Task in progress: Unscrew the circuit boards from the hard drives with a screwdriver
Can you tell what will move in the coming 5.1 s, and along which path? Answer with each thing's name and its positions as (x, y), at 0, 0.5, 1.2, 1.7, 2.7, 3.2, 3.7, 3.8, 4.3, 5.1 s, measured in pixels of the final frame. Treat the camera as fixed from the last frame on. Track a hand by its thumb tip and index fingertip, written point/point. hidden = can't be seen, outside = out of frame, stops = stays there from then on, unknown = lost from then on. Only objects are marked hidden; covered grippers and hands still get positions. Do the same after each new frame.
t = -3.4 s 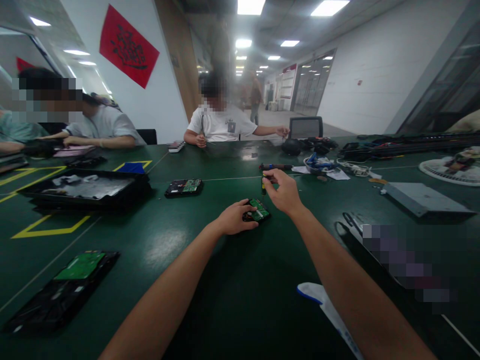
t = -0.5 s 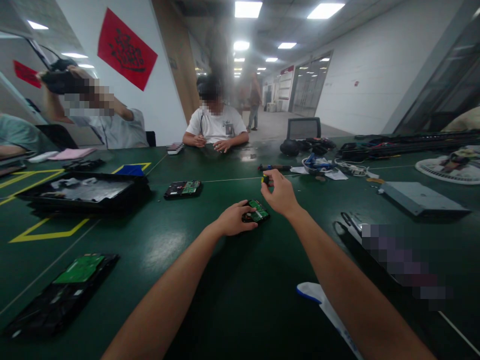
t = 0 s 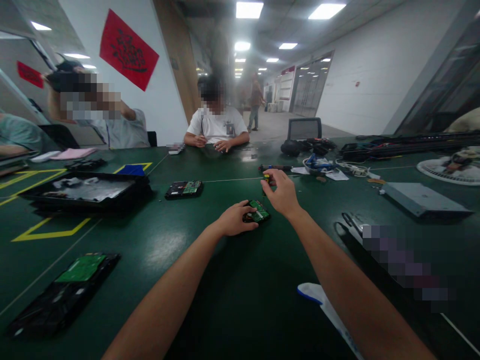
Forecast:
right hand: (264, 181)/(263, 175) (263, 180)/(263, 176) (267, 175)/(265, 182) (267, 174)/(262, 182) (263, 176)/(259, 185) (270, 172)/(264, 184) (270, 174)/(266, 182) (268, 175)/(266, 183) stops

